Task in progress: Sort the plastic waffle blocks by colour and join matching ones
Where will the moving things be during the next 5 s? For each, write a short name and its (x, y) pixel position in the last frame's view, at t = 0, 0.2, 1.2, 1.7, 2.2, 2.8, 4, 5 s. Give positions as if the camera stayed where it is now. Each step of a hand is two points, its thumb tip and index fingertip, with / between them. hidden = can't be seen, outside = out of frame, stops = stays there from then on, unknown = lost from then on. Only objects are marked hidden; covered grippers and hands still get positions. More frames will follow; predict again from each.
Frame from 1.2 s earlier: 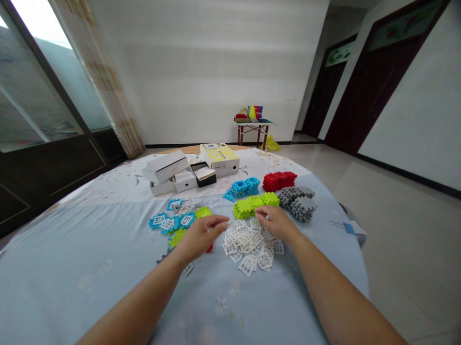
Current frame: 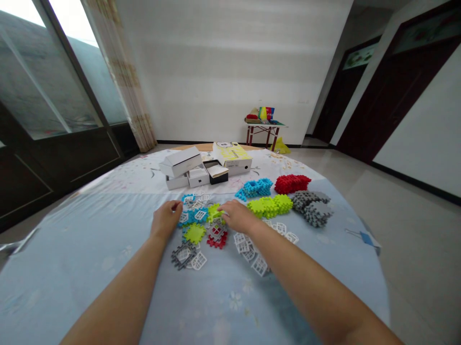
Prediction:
grey waffle block with window: (216, 231) (216, 231) (216, 231) (216, 231) (216, 231) (220, 225) (290, 185) hidden
lime green waffle block: (215, 211) (215, 210) (268, 200) (267, 201) hidden hidden hidden hidden
right hand: (223, 216)/(217, 213) (222, 216)/(215, 212) (274, 196)/(269, 194) (271, 197)/(268, 197) (233, 225)/(230, 216) (226, 221)/(220, 220) (282, 192)/(283, 183) (301, 187)/(297, 185)

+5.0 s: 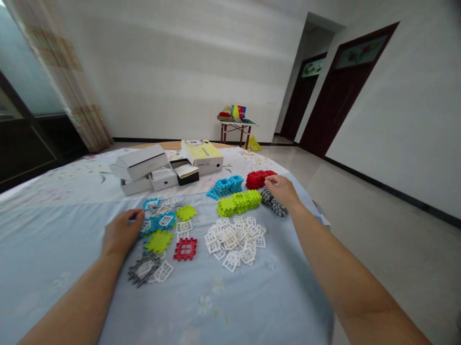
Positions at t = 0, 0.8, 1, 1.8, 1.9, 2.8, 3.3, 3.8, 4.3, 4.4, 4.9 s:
red waffle block with window: (186, 249) (184, 246) (183, 237) (192, 223) (202, 206) hidden hidden hidden hidden hidden hidden
lime green waffle block: (186, 213) (186, 213) (186, 213) (186, 213) (186, 213) (186, 213) (186, 213) (183, 212) (183, 230) (183, 231) (197, 214)
right hand: (266, 182)/(264, 181) (186, 255)/(181, 251) (186, 240)/(182, 241) (194, 232)/(193, 217) (205, 215)/(204, 200) (260, 168)/(263, 165) (206, 206)/(203, 201) (191, 214)/(185, 213) (187, 223)/(182, 220) (184, 231)/(181, 220) (202, 223)/(194, 207)

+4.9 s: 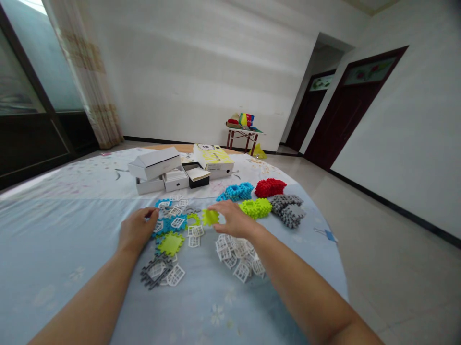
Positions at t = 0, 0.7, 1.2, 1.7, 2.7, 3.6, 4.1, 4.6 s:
lime green waffle block: (210, 218) (248, 203) stops
white window insert: (195, 231) (195, 231) (195, 231) (229, 226) hidden hidden hidden hidden
left hand: (158, 212)/(158, 212) (159, 212)/(159, 212) (158, 212)/(159, 212) (160, 212)/(160, 212) (193, 231)/(194, 227) (201, 228)/(198, 224) (194, 247)/(197, 239) (204, 225)/(202, 232)
right hand: (216, 227)/(209, 210) (246, 207)/(239, 196) (201, 236)/(195, 228) (227, 230)/(224, 230) (255, 225)/(250, 225) stops

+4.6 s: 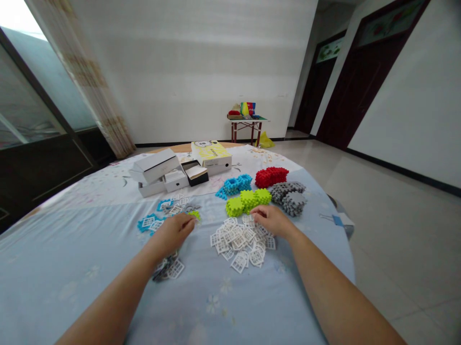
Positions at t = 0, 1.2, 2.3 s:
lime green waffle block: hidden (177, 238) (178, 226)
grey open-frame waffle block: (162, 268) hidden (160, 237)
white arched window insert: (176, 269) (176, 266) (174, 248)
left hand: (198, 222)/(198, 228) (182, 278)/(190, 238) (152, 226)/(151, 221)

